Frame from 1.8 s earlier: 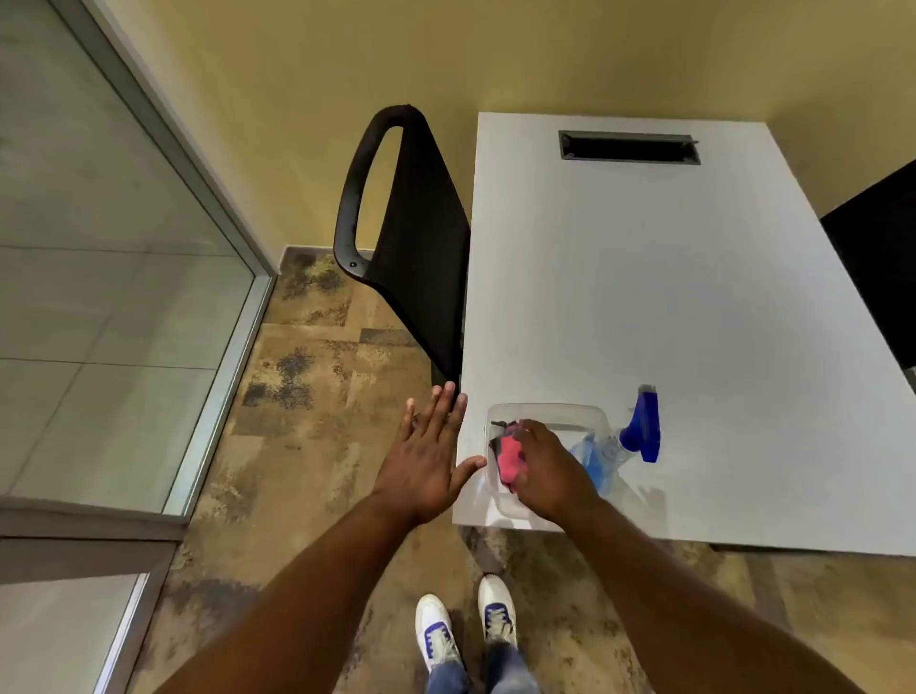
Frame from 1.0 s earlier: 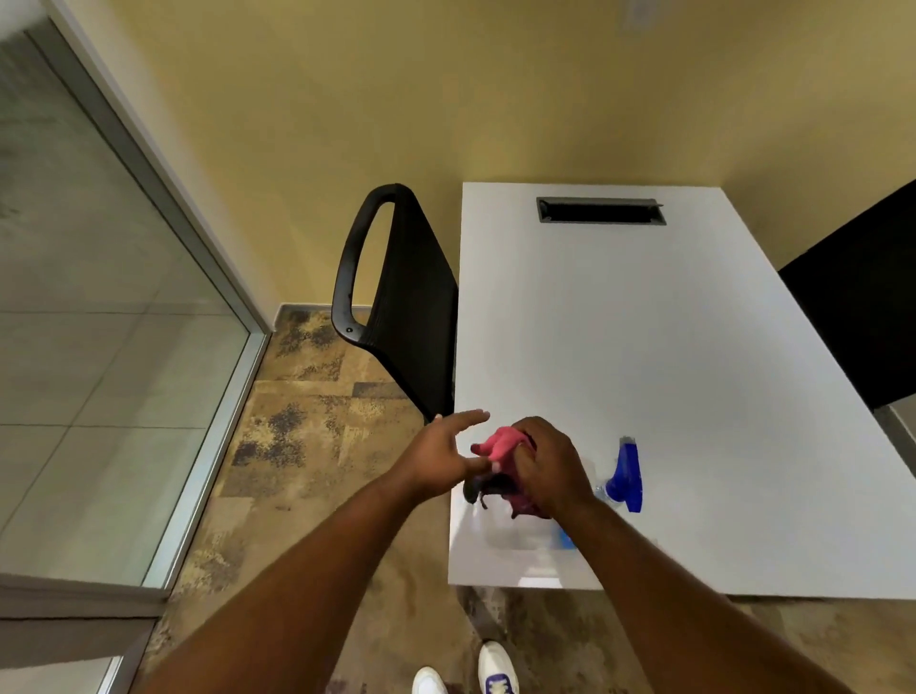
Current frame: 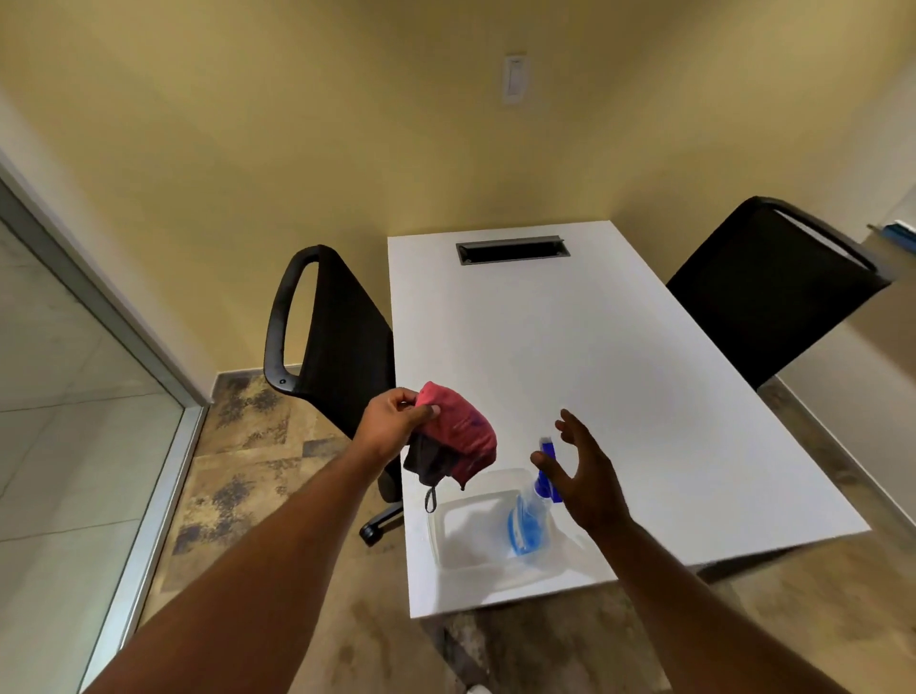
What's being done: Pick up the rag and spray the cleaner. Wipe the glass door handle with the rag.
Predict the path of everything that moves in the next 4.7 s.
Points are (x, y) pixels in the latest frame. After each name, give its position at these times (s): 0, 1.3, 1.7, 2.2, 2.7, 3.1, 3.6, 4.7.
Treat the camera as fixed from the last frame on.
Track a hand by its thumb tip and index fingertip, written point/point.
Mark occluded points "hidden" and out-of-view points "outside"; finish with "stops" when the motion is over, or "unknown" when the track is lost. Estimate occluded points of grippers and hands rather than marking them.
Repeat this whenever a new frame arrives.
pink and gray rag: (452, 435) (413, 259) (377, 113) (354, 89) (378, 112) (386, 239) (361, 362) (325, 419)
spray bottle of blue cleaner: (534, 504) (490, 378) (490, 293) (525, 294) (483, 334) (494, 425) (519, 505) (528, 543)
left hand: (436, 408)/(428, 409) (367, 227)/(368, 226) (322, 70)/(332, 70) (277, 31)/(288, 32) (309, 69)/(316, 67) (332, 215)/(334, 210) (317, 344)/(318, 342) (284, 383)/(291, 379)
right hand: (534, 458)/(563, 416) (464, 296)/(473, 297) (416, 149)/(428, 162) (462, 142)/(482, 168) (422, 234)/(436, 238) (470, 366)/(488, 359) (488, 483)/(510, 455) (317, 396)/(318, 334)

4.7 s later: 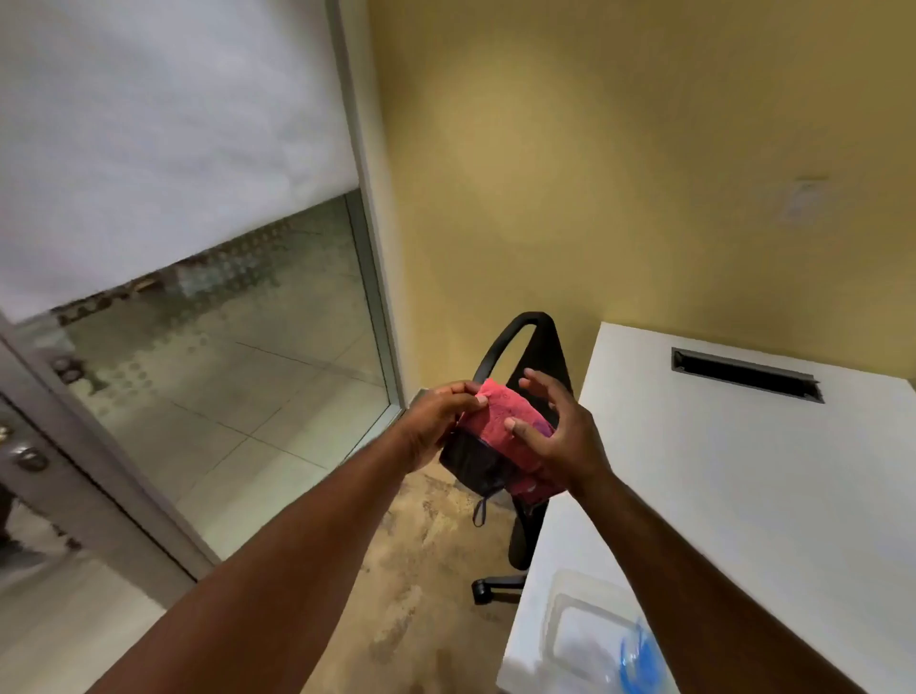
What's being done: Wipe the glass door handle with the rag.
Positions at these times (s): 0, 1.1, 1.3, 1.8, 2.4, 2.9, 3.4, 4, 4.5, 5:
pink and gray rag: (498, 442) (73, 391) (21, 376) outside outside outside outside outside outside outside
left hand: (480, 401)/(485, 401) outside outside outside outside outside stops
right hand: (500, 420)/(517, 374) (78, 371)/(84, 365) (21, 348)/(35, 351) outside outside outside outside outside outside outside

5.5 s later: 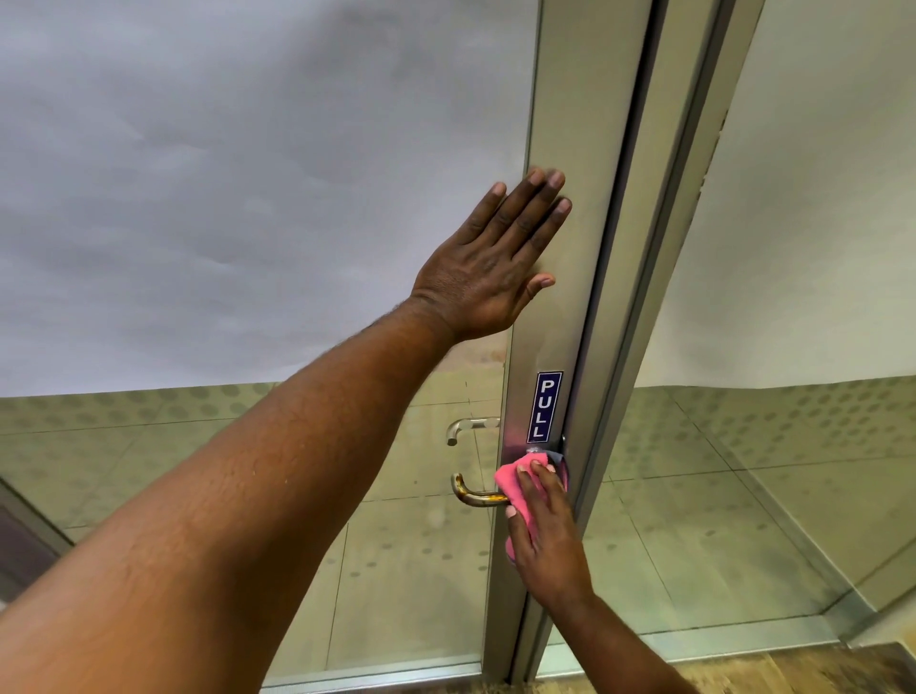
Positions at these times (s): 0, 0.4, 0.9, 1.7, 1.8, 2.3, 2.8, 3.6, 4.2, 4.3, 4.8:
pink and gray rag: (522, 484) (502, 495) (494, 491) (487, 493) (497, 491) (522, 507) (446, 513) (534, 480) (572, 484) (576, 477) (609, 517)
left hand: (550, 265)/(553, 189) (550, 266)/(553, 191) (548, 265)/(551, 191) (548, 264)/(551, 191) (548, 264)/(552, 190) (549, 265)/(551, 192) (549, 264)/(551, 192) (549, 267)/(553, 194) (581, 318)/(567, 236) (589, 371)/(576, 294) (638, 546)/(603, 432)
right hand: (514, 509)/(525, 465) (475, 530)/(483, 481) (459, 522)/(457, 476) (446, 525)/(439, 479) (467, 524)/(465, 473) (527, 507)/(552, 478) (453, 516)/(452, 486) (525, 497)/(524, 465) (600, 485)/(596, 464) (607, 472)/(608, 456) (641, 507)/(618, 446)

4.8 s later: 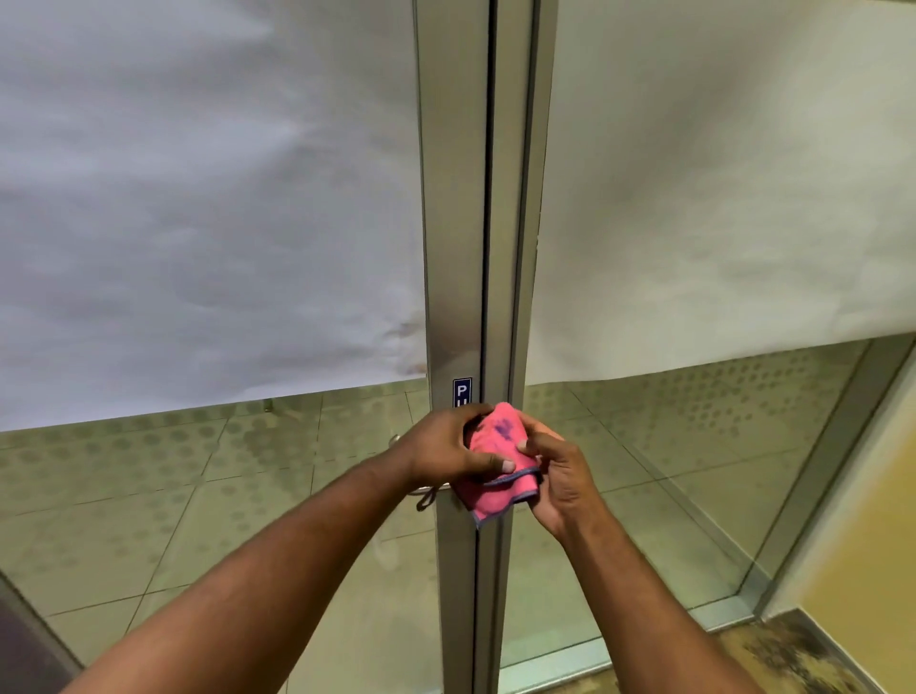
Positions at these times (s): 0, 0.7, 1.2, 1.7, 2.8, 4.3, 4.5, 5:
pink and gray rag: (498, 462) (498, 451) (487, 381) (459, 421) (441, 459) (412, 489) (403, 496) (485, 486)
left hand: (510, 470)/(493, 408) (483, 415)/(476, 387) (445, 315)/(458, 274) (453, 319)/(462, 274) stops
right hand: (516, 450)/(504, 417) (491, 448)/(510, 435) (477, 405)/(499, 370) (460, 441)/(465, 408) (438, 478)/(436, 449) (392, 525)/(404, 466) (393, 533)/(398, 471) (477, 494)/(488, 470)

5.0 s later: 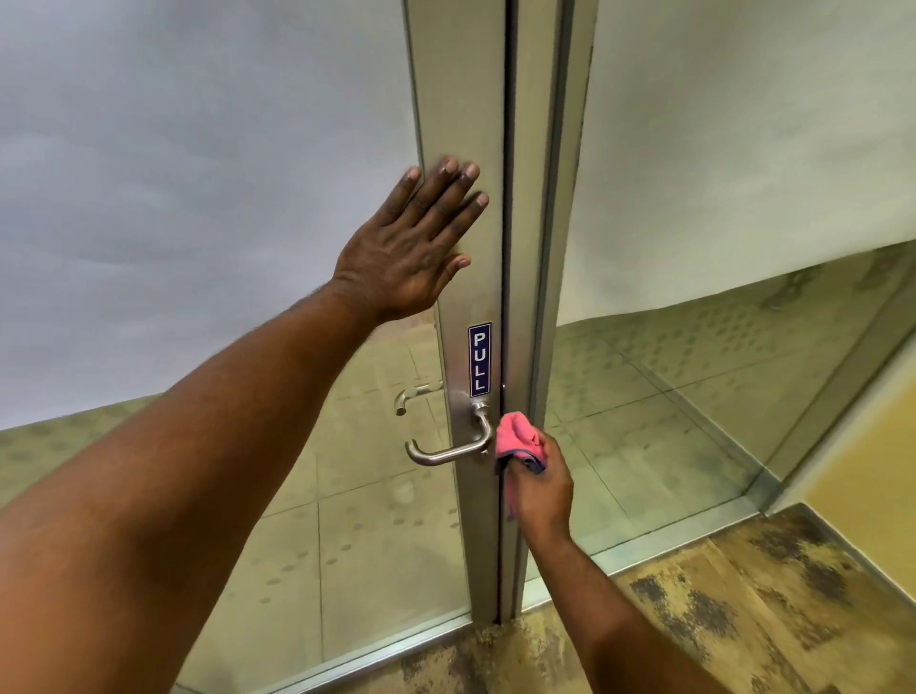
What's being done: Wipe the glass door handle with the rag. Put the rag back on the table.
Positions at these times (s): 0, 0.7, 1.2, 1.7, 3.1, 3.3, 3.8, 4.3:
pink and gray rag: (520, 448) (620, 460) (763, 537) outside hidden hidden hidden hidden
left hand: (467, 251)/(476, 183) (629, 400)/(585, 427) (748, 488)/(737, 500) outside unknown
right hand: (510, 458)/(522, 429) (608, 445)/(631, 419) (766, 568)/(806, 468) outside unknown

